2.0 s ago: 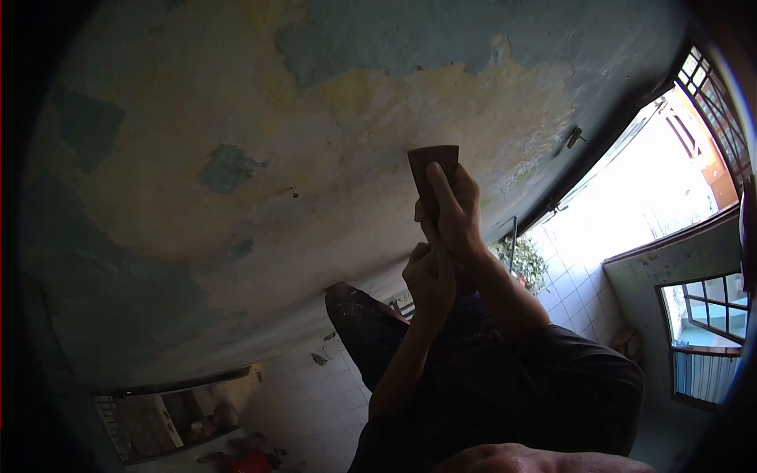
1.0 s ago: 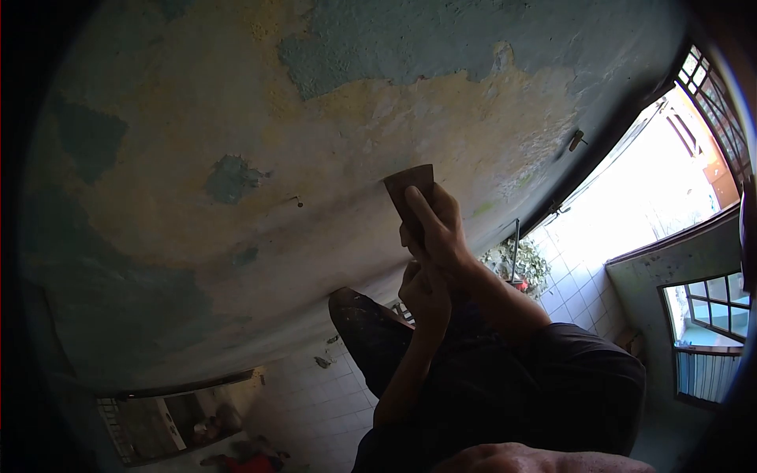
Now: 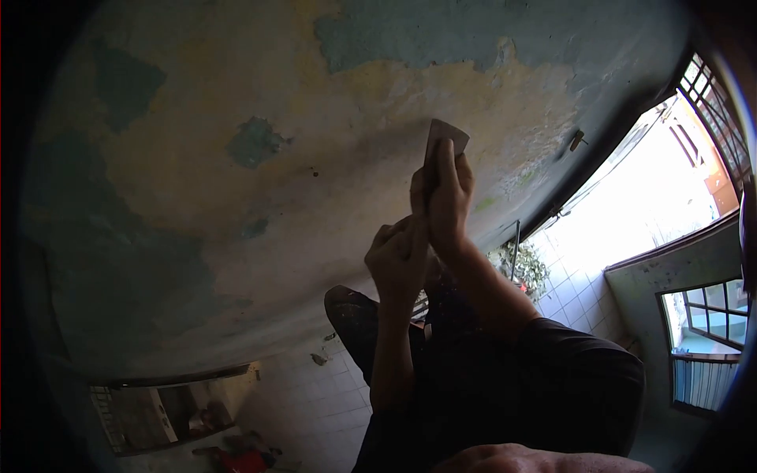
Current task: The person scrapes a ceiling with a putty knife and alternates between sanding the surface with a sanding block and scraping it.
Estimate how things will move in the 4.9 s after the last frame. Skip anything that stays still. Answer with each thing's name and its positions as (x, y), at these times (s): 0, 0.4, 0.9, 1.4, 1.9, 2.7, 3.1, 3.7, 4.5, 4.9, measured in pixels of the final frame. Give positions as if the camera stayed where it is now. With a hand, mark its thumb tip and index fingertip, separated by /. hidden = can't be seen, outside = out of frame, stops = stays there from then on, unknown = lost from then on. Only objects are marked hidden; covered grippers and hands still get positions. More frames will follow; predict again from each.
metal putty knife: (439, 160) (406, 194) (402, 188) (421, 162) (419, 188) (465, 132) (433, 184) (429, 175) (429, 175) (432, 152)
left hand: (417, 225)/(417, 228) (417, 253)/(424, 259) (408, 249)/(410, 248) (393, 234)/(393, 232) (430, 244)/(438, 255) (454, 208)/(452, 218) (446, 241)/(450, 256) (436, 234)/(440, 249) (436, 231)/(441, 247) (434, 217)/(438, 232)
right hand: (450, 143)/(439, 162) (412, 170)/(402, 186) (408, 162)/(400, 181) (427, 151)/(413, 167) (423, 163)/(415, 181) (478, 113)/(461, 131) (439, 160)/(430, 173) (436, 152)/(424, 164) (436, 148)/(425, 162) (439, 127)/(427, 145)

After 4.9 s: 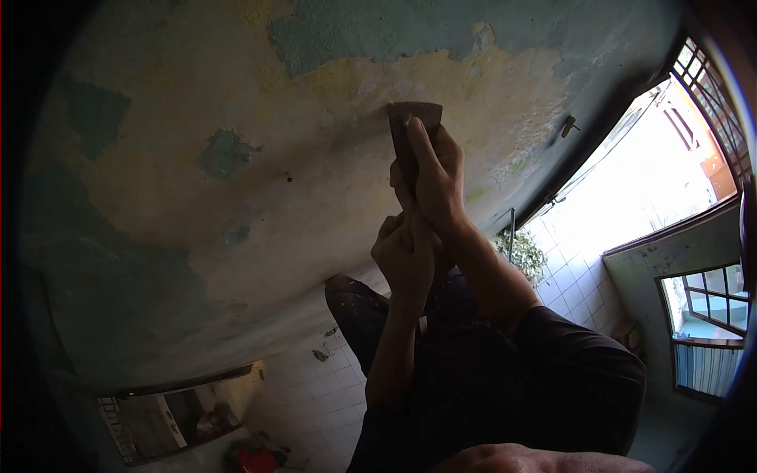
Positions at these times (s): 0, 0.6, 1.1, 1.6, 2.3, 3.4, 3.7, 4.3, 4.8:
metal putty knife: (410, 148) (406, 174) (397, 183) (387, 189) (383, 183) (397, 165) (391, 214) (340, 240) (338, 250)
folded sandpaper piece: hidden hidden hidden hidden hidden hidden hidden (440, 151) (415, 130)
left hand: (416, 214)/(423, 229) (419, 233)/(424, 246) (413, 236)/(419, 249) (405, 247)/(414, 263) (405, 237)/(412, 251) (409, 223)/(414, 236) (402, 256)/(413, 270) (371, 281)/(385, 288) (364, 290)/(375, 302)
right hand: (415, 121)/(404, 141) (407, 146)/(399, 159) (396, 155)/(391, 172) (385, 165)/(380, 180) (380, 155)/(376, 171) (404, 138)/(389, 152) (418, 262)/(410, 240) (465, 165)/(449, 143) (407, 154)/(392, 139)

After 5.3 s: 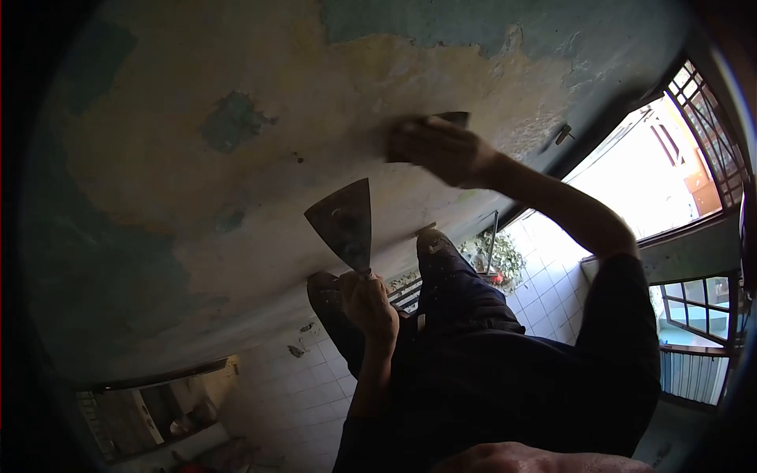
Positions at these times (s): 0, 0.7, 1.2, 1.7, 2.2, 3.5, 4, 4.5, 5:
metal putty knife: (349, 232) (368, 227) (346, 231) (355, 237) (345, 242) (317, 245) (314, 246) (310, 256) (308, 263)
folded sandpaper piece: (426, 136) (445, 131) (399, 136) (438, 137) (417, 123) (390, 131) (436, 136) (453, 130) (416, 118)
left hand: (369, 278)/(381, 294) (383, 278)/(387, 294) (375, 278)/(391, 298) (379, 286)/(393, 307) (369, 294)/(380, 311) (348, 296)/(358, 301) (345, 297)/(359, 300) (341, 302)/(361, 304) (342, 309)/(358, 304)
right hand: (418, 155)/(399, 149) (432, 149)/(415, 136) (397, 160)/(376, 146) (429, 154)/(411, 146) (406, 146)/(386, 134) (383, 156)/(365, 144) (423, 157)/(410, 143) (433, 141)/(424, 130) (402, 144)/(388, 128)

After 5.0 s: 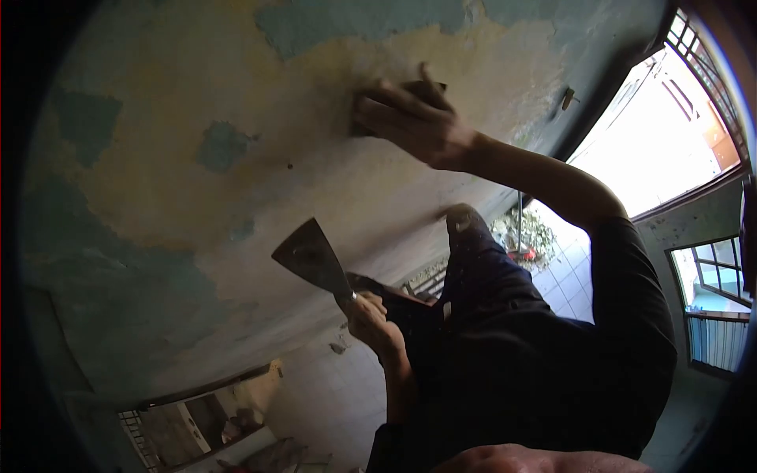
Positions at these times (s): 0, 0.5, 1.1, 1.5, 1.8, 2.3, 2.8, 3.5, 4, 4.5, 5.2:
metal putty knife: (319, 263) (351, 247) (363, 240) (390, 233) (421, 220) (423, 214) (422, 227) (441, 201) (431, 173) (447, 115) (429, 88)
folded sandpaper piece: (396, 108) (414, 228) (418, 255) (426, 251) (435, 249) (432, 243) (431, 252) (416, 235) (409, 227) hidden hidden
left hand: (354, 303)/(372, 297) (382, 292)/(399, 305) (386, 288)/(405, 304) (403, 284)/(413, 300) (423, 269)/(429, 288) (406, 246)/(424, 239) (411, 244)/(445, 251) (424, 245)/(424, 243) (420, 245)/(418, 236) (466, 221)/(462, 217) (450, 206)/(438, 193)
right hand: (389, 136)/(368, 123) (423, 233)/(419, 229) (425, 257)/(410, 244) (423, 252)/(412, 228) (443, 241)/(432, 223) (432, 233)/(432, 241) (436, 243)/(446, 247) (442, 221)/(433, 205) (435, 189)/(436, 192) (460, 125)/(449, 121) (442, 122)/(440, 87)

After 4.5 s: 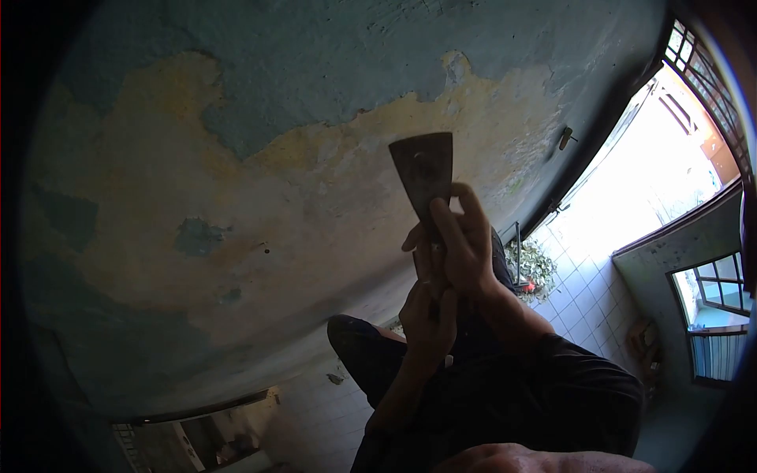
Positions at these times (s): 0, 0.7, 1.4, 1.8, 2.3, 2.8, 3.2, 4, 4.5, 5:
metal putty knife: (427, 189) (405, 167) (380, 195) (396, 180) (395, 177) (392, 173) (384, 179) (383, 178) (450, 147) (381, 184)
folded sandpaper piece: hidden hidden (358, 254) (367, 238) (331, 248) (314, 215) (313, 211) (315, 212) (312, 210) (307, 213)
left hand: (448, 290)/(444, 285) (429, 282)/(420, 264) (371, 280)/(379, 272) (395, 258)/(347, 223) (332, 253)/(266, 244) (303, 222)/(280, 216) (296, 220)/(272, 218) (304, 217)/(279, 211) (299, 214)/(276, 204) (294, 217)/(268, 211)
right hand: (440, 201)/(430, 194) (416, 208)/(419, 161) (399, 257)/(418, 183) (417, 249)/(427, 181) (427, 242)/(426, 184) (428, 237)/(428, 189) (416, 248)/(416, 199) (404, 254)/(409, 202) (457, 211)/(466, 168) (401, 256)/(408, 207)

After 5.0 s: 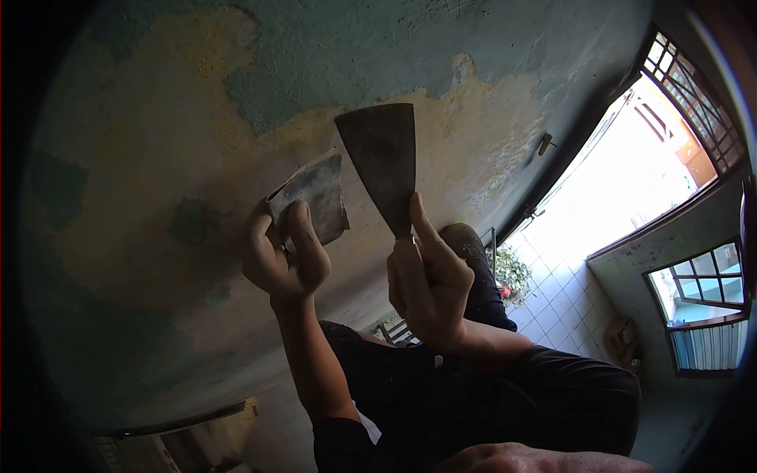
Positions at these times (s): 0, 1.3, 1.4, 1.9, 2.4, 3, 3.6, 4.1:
metal putty knife: (387, 175) (412, 122) (485, 109) (390, 173) (388, 163) (407, 162) (404, 157) (412, 163)
right hand: (406, 246)/(413, 198) (424, 210)/(430, 160) (482, 182)/(487, 138) (410, 241)/(416, 194) (409, 228)/(415, 184) (428, 226)/(431, 183) (423, 223)/(426, 179) (428, 223)/(432, 180)

